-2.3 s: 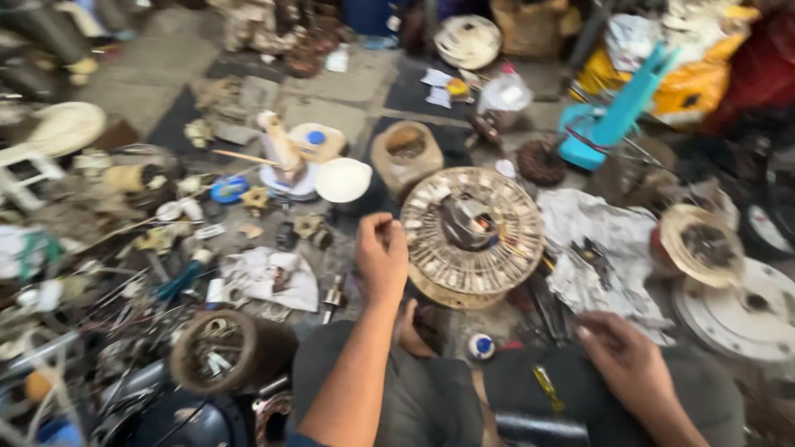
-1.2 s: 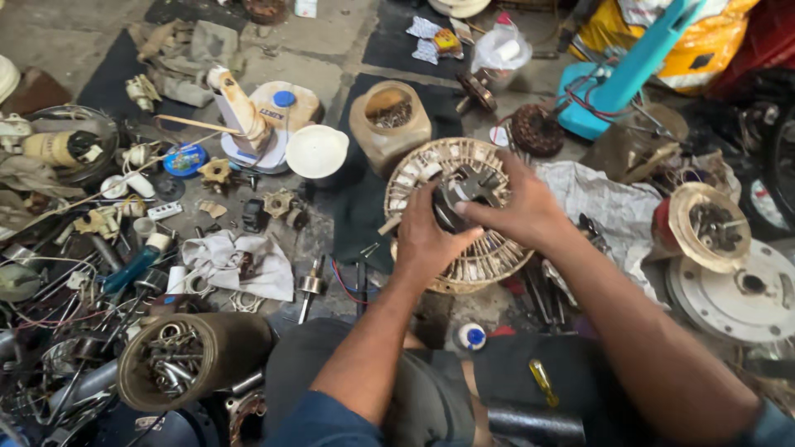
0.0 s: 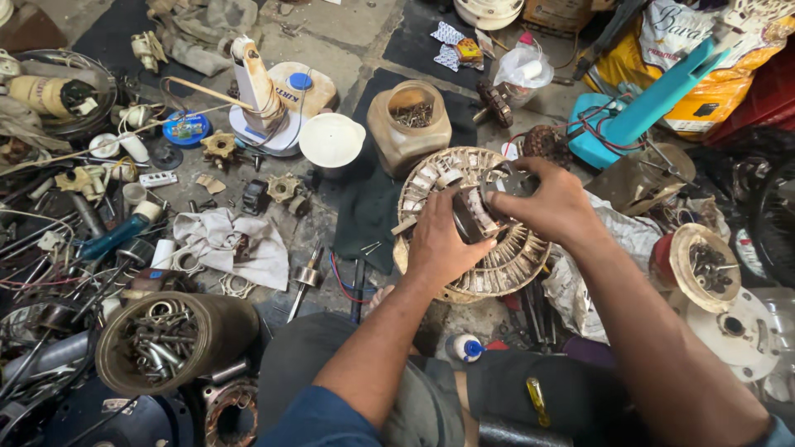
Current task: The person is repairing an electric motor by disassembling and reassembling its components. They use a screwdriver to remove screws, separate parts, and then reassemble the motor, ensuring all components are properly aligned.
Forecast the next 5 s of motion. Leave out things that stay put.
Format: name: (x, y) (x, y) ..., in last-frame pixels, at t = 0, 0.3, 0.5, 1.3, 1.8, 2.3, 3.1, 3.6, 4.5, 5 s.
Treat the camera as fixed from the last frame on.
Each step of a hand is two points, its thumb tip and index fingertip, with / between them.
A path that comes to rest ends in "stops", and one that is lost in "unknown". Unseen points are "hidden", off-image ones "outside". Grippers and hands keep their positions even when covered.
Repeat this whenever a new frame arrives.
electric motor with shaft and coloured wires: (473, 214) (475, 213) (475, 213) (511, 197) (513, 196) (508, 197) (420, 148) (399, 140) (399, 143) (412, 150)
round metal motor end cover: (509, 186) (521, 178) (546, 175) (577, 204) (575, 200) (601, 241) (542, 236) hidden hidden hidden
left hand: (491, 242)/(459, 186) (492, 242)/(458, 183) (492, 241)/(459, 183) (508, 200)/(503, 184) (509, 196)/(495, 183) (498, 230)/(476, 172) (416, 152)/(406, 124) (408, 152)/(365, 124) (419, 154)/(370, 131) (453, 169)/(379, 128)
right hand: (494, 200)/(522, 166) (516, 172)/(543, 151) (556, 159)/(544, 159) (616, 202)/(566, 182) (610, 197)/(562, 181) (604, 231)/(604, 217) (516, 259)/(551, 209) (496, 188)/(502, 167) (491, 156)/(487, 170) (504, 173)/(493, 177)

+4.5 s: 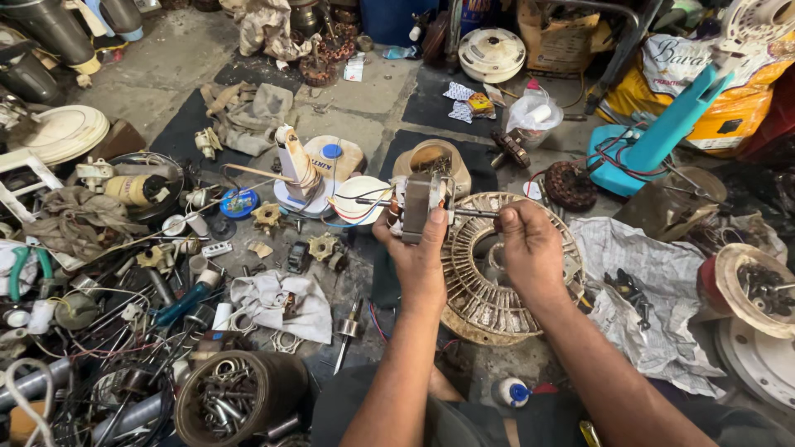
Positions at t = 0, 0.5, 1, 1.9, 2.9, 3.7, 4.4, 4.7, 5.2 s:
electric motor with shaft and coloured wires: (419, 207) (431, 213) (505, 242) (504, 247) (499, 267) (500, 268) (482, 230) (491, 238) (478, 253)
left hand: (437, 215)/(394, 199) (468, 225)/(401, 196) (519, 266)/(492, 208) (522, 282)/(518, 218) (481, 306)/(503, 244) (478, 302)/(506, 244) (480, 237)/(453, 197) (480, 231)/(476, 215) (439, 229)/(450, 223)
right hand: (502, 209)/(502, 221) (518, 221)/(509, 226) (550, 241)/(542, 213) (539, 257)/(539, 242) (522, 278)/(522, 266) (520, 277)/(521, 264) (498, 290)/(522, 225) (490, 279)/(512, 222) (486, 291)/(510, 231)

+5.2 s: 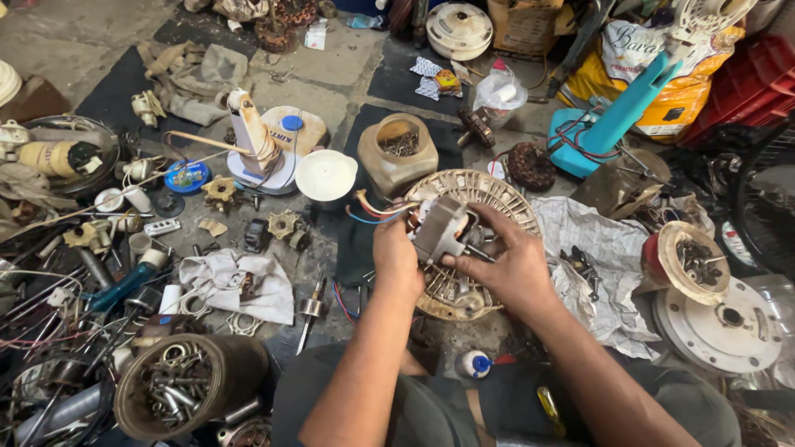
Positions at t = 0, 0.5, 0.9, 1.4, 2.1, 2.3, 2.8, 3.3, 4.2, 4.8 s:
electric motor with shaft and coloured wires: (441, 230) (429, 226) (441, 229) (446, 230) (461, 228) (460, 231) (452, 237) (476, 230) (464, 227) (459, 218)
left hand: (402, 207)/(413, 200) (394, 211)/(408, 199) (403, 214)/(420, 204) (409, 217)/(423, 206) (421, 210)/(432, 208) (420, 206)/(437, 203) (415, 217)/(423, 214) (430, 210)/(444, 208) (465, 207)/(459, 205) (468, 206)/(457, 201)
right hand: (448, 267)/(473, 208) (470, 280)/(494, 201) (436, 271)/(456, 187) (442, 273)/(463, 190) (449, 273)/(486, 194) (451, 275)/(492, 197) (444, 279)/(481, 202) (464, 270)/(491, 203) (494, 227)/(466, 217) (492, 220)/(464, 209)

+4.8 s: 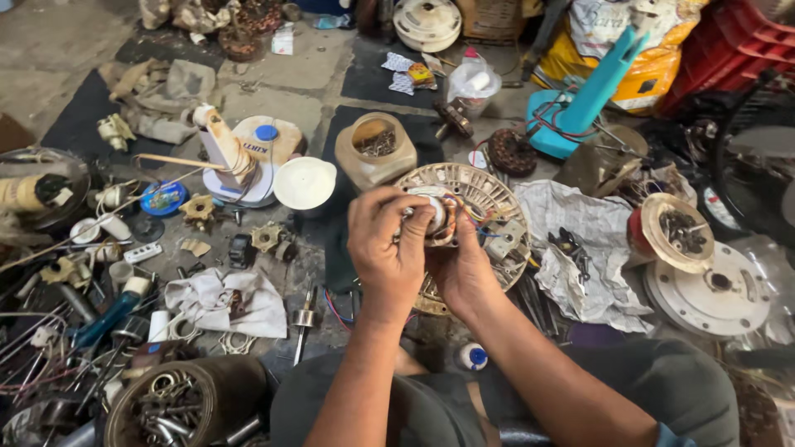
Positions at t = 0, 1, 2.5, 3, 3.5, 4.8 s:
electric motor with shaft and coloured wires: (432, 217) (458, 199) (460, 203) (455, 238) (459, 238) (485, 240)
left hand: (435, 207)/(424, 202) (434, 240)/(418, 214) (451, 241)/(425, 214) (427, 225)/(419, 203) (431, 213)/(463, 217) (514, 306)/(430, 208)
right hand: (467, 215)/(440, 206) (458, 229)/(488, 184) (472, 218)/(505, 168) (486, 215)/(458, 210) (498, 195)/(489, 231) (541, 273)/(540, 246)

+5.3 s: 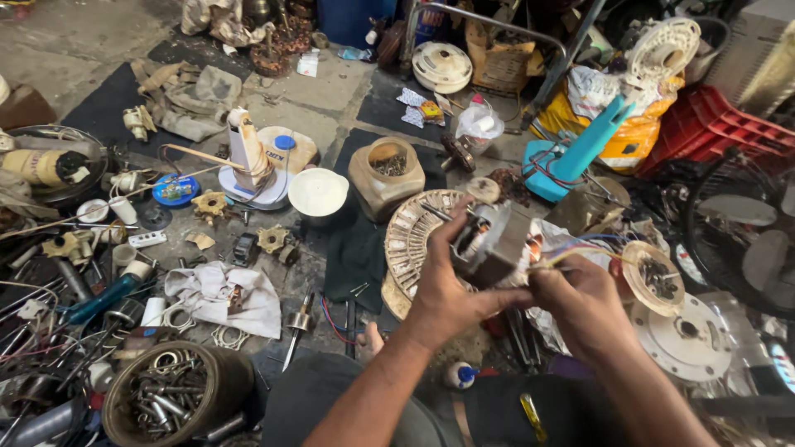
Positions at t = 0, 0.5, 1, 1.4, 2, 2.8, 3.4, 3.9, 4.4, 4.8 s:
electric motor with shaft and coloured wires: (497, 247) (465, 230) (495, 246) (483, 240) (501, 251) (517, 260) (473, 246) (446, 235) (447, 233) (450, 230)
left hand: (522, 302)/(462, 217) (503, 273)/(438, 202) (517, 292)/(459, 231) (510, 284)/(445, 225) (512, 298)/(471, 218) (491, 297)/(445, 209) (484, 282)/(461, 217) (460, 257)/(450, 222) (454, 251)/(450, 220) (463, 253)/(451, 223)
right hand: (540, 272)/(532, 263) (545, 260)/(545, 254) (555, 257)/(541, 290) (533, 269)/(531, 258) (551, 247)/(500, 233) (566, 255)/(523, 238) (540, 241)/(503, 239) (531, 273)/(537, 249) (514, 234)/(523, 263) (522, 246)/(522, 253)

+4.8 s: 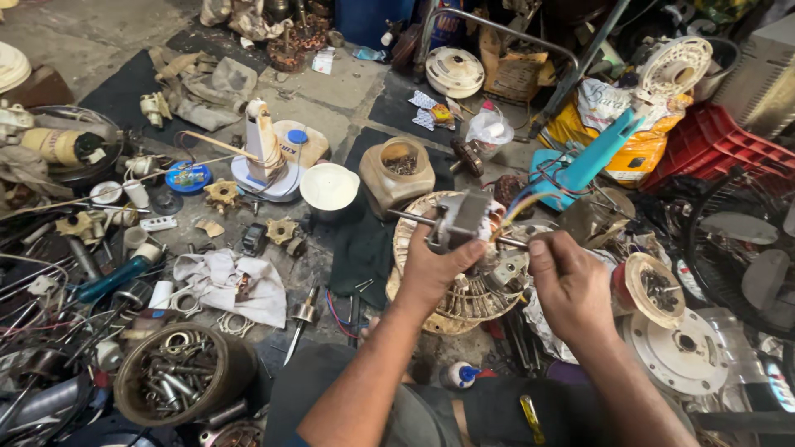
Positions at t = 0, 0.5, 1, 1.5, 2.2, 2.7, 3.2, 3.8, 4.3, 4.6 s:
electric motor with shaft and coloured wires: (466, 223) (467, 223) (459, 219) (446, 237) (449, 237) (454, 239) stops
left hand: (479, 246)/(466, 217) (476, 240)/(466, 213) (469, 238)/(466, 210) (410, 224)/(431, 213) (416, 223)/(433, 214) (421, 225)/(439, 215) (422, 225)/(440, 216) (422, 223)/(439, 214) (419, 223)/(436, 216) (418, 226)/(431, 217)
right hand: (537, 243)/(535, 250) (523, 244)/(527, 238) (500, 243)/(505, 227) (480, 254)/(484, 242) (482, 256)/(492, 246) (486, 258)/(495, 249) (489, 259)/(499, 250) (492, 261)/(500, 253) (494, 265)/(504, 247) (489, 256)/(495, 254)

